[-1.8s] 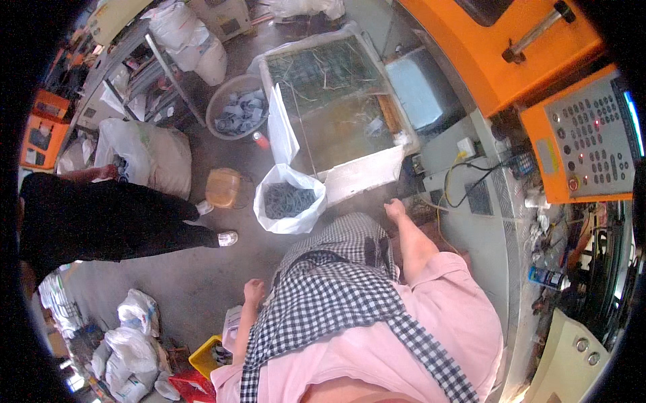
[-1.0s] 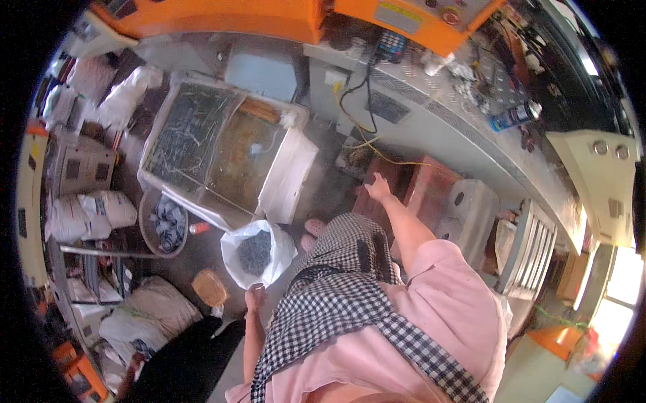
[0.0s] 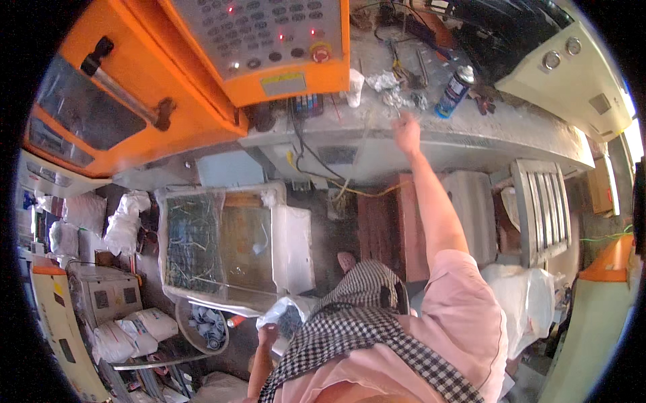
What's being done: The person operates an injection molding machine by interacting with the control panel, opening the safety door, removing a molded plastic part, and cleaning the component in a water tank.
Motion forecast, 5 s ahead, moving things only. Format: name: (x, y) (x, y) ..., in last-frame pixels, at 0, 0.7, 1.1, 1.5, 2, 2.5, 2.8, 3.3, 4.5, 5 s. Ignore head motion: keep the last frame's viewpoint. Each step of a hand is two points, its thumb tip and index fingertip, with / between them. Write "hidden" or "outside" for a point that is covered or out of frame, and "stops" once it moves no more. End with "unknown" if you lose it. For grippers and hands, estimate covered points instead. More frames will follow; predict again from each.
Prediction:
yellow-handled long pliers: (397, 62) (395, 53) (409, 43) (413, 71) (353, 223) (348, 211) (354, 206) (356, 212) (327, 231) (297, 260)
dirty brown rag: (340, 203) (340, 203) (340, 203) (340, 203) (340, 203) (340, 203) (340, 203) (340, 203) (329, 208) (291, 225)
left hand: (274, 327)/(276, 327) (273, 320)/(274, 320) (290, 304)/(290, 304) (288, 281)/(286, 281) (357, 256)/(362, 255) (350, 233)/(352, 235) (357, 223)/(359, 225) (365, 224)/(365, 226) (334, 240)/(333, 251) (308, 272)/(310, 276)
right hand: (393, 123)/(400, 114) (398, 68)/(400, 67) (418, 39)/(414, 41) (436, 67)/(429, 69) (389, 239)/(381, 247) (368, 210)/(365, 218) (370, 199)/(369, 206) (367, 212)/(368, 218) (316, 200)/(311, 195) (278, 131)/(285, 118)

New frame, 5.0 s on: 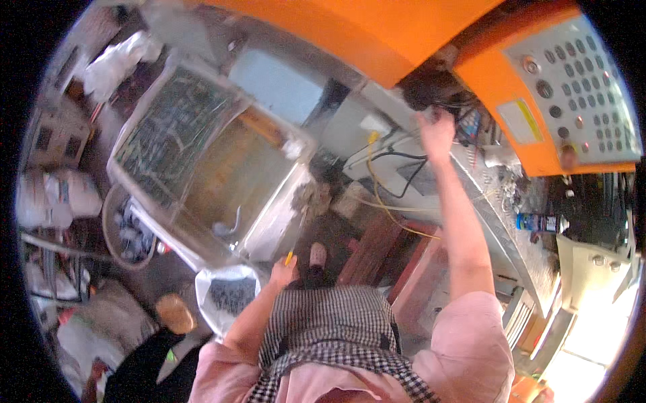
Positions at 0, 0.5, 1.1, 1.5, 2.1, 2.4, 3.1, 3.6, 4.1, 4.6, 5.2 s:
yellow-handled long pliers: (296, 242) (279, 131) (309, 71) (298, 83) (287, 66) (282, 57) (330, 60) (313, 64) (296, 67) (303, 59) (281, 106)
dirty brown rag: (311, 198) (291, 97) hidden hidden hidden hidden hidden hidden hidden hidden (281, 80)
left hand: (296, 260)/(291, 261) (283, 145)/(274, 155) (315, 76)/(305, 72) (298, 93)/(294, 83) (371, 37)/(363, 38) (290, 65)/(284, 59) (329, 65)/(330, 64) (356, 21)/(354, 28) (300, 76)/(292, 68) (307, 71)/(302, 63) (285, 122)/(275, 110)
right hand: (419, 115)/(435, 110) (420, 118)/(448, 114) (475, 140)/(490, 151) (485, 150)/(504, 147) (482, 141)/(501, 138) (479, 136)/(497, 133) (481, 131)/(498, 126) (484, 130)/(501, 124) (471, 138)/(486, 126) unknown

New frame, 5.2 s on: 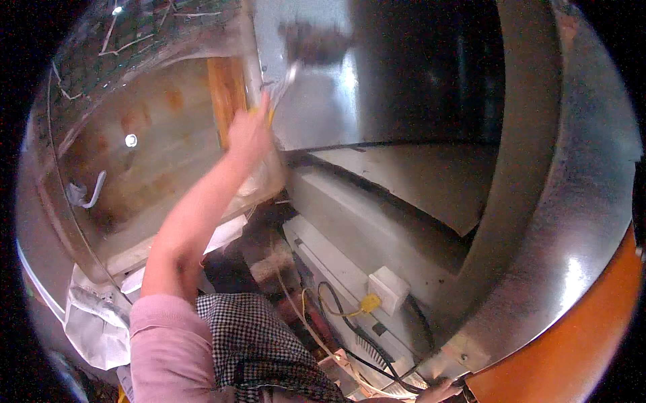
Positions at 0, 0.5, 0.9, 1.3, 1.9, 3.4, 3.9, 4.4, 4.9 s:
yellow-handled long pliers: (280, 95) (295, 55) (416, 46) (423, 110) (276, 132) (265, 324) outside outside (434, 356)
dirty brown rag: (315, 44) (325, 17) (326, 39) (326, 62) (327, 100) (271, 269) stops
left hand: (263, 126)/(266, 93) (286, 88)/(287, 55) (406, 55)/(404, 41) (399, 100)/(404, 94) (251, 162)/(266, 127) (249, 322)/(247, 313) outside outside outside
right hand: (448, 375)/(459, 370) (449, 383)/(458, 380) (443, 382)/(446, 380) (429, 383)/(427, 381) (442, 359)/(447, 364) (272, 334)/(266, 327) outside outside (425, 361)/(432, 354)

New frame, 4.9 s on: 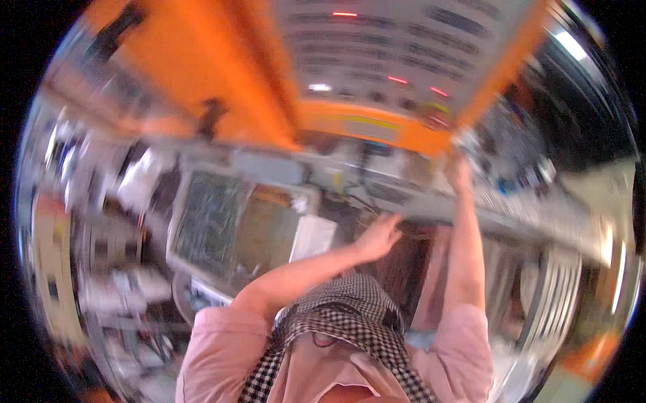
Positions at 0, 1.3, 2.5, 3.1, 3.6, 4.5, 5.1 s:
long metal rod: hidden (229, 293) (243, 274) (230, 235) (263, 264) (248, 244) (261, 256)
left hand: (398, 234)/(398, 213) (347, 394)/(348, 395) (339, 363)/(341, 362) (314, 351)/(313, 349) (312, 352)/(313, 351) (318, 349)/(318, 348) (315, 354)/(314, 352)
right hand: (451, 163)/(452, 153) (296, 302)/(295, 296) (282, 301)/(283, 295) (249, 249)/(248, 243) (310, 248)/(308, 245) (268, 244)/(268, 241) (315, 250)/(313, 246)

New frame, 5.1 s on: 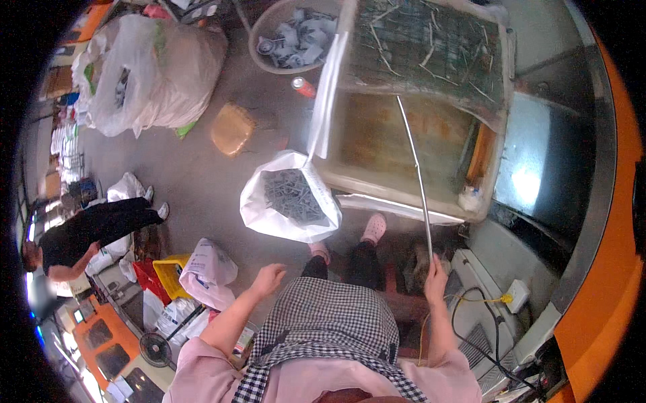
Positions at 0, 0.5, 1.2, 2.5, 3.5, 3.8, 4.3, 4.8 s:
long metal rod: (415, 161) (378, 117) (384, 117) stops
left hand: (283, 274)/(283, 267) (275, 282)/(276, 276) (242, 296)/(243, 291) (351, 182)/(350, 180) (408, 132)/(411, 135) (425, 169)/(420, 165) (424, 154)/(430, 156) (417, 139)/(414, 141)
right hand: (433, 262)/(436, 253) (371, 180)/(380, 167) (121, 121)/(75, 143) (399, 168)/(399, 170) (401, 138)/(405, 129) (419, 122)/(423, 118) (425, 124)/(423, 116) (401, 139)/(402, 131)

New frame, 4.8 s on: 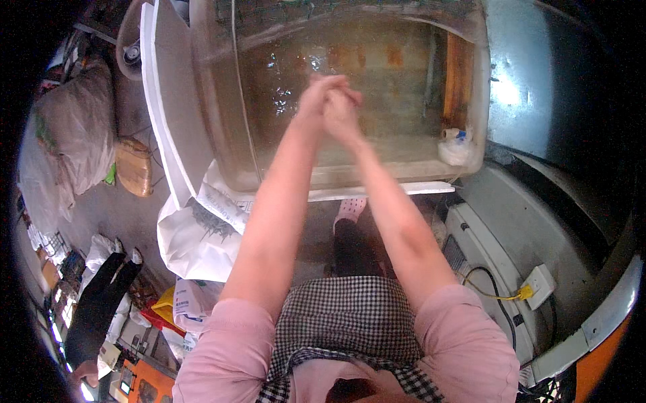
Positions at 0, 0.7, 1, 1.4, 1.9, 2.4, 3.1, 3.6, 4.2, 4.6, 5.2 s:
grey molded plastic hook part: hidden hidden hidden hidden hidden (360, 87) (360, 87) (360, 87) (359, 87) (346, 85) (341, 97)
left hand: (343, 83)/(342, 87) (318, 81)/(351, 86) (384, 113)/(355, 99) (324, 74)/(339, 70) (371, 94)/(333, 74) (301, 107)/(287, 116) (329, 109)/(325, 96) (292, 102)/(323, 98) (321, 85)/(310, 89) (337, 89)/(317, 91) (346, 128)/(341, 102)
right hand: (317, 93)/(315, 80) (351, 75)/(339, 68) (348, 37)/(357, 31) (329, 70)/(328, 52) (332, 69)/(336, 56) (385, 93)/(390, 71) (326, 102)/(326, 94) (339, 72)/(322, 63) (334, 90)/(345, 71) (353, 107)/(354, 91) (346, 93)/(353, 88)

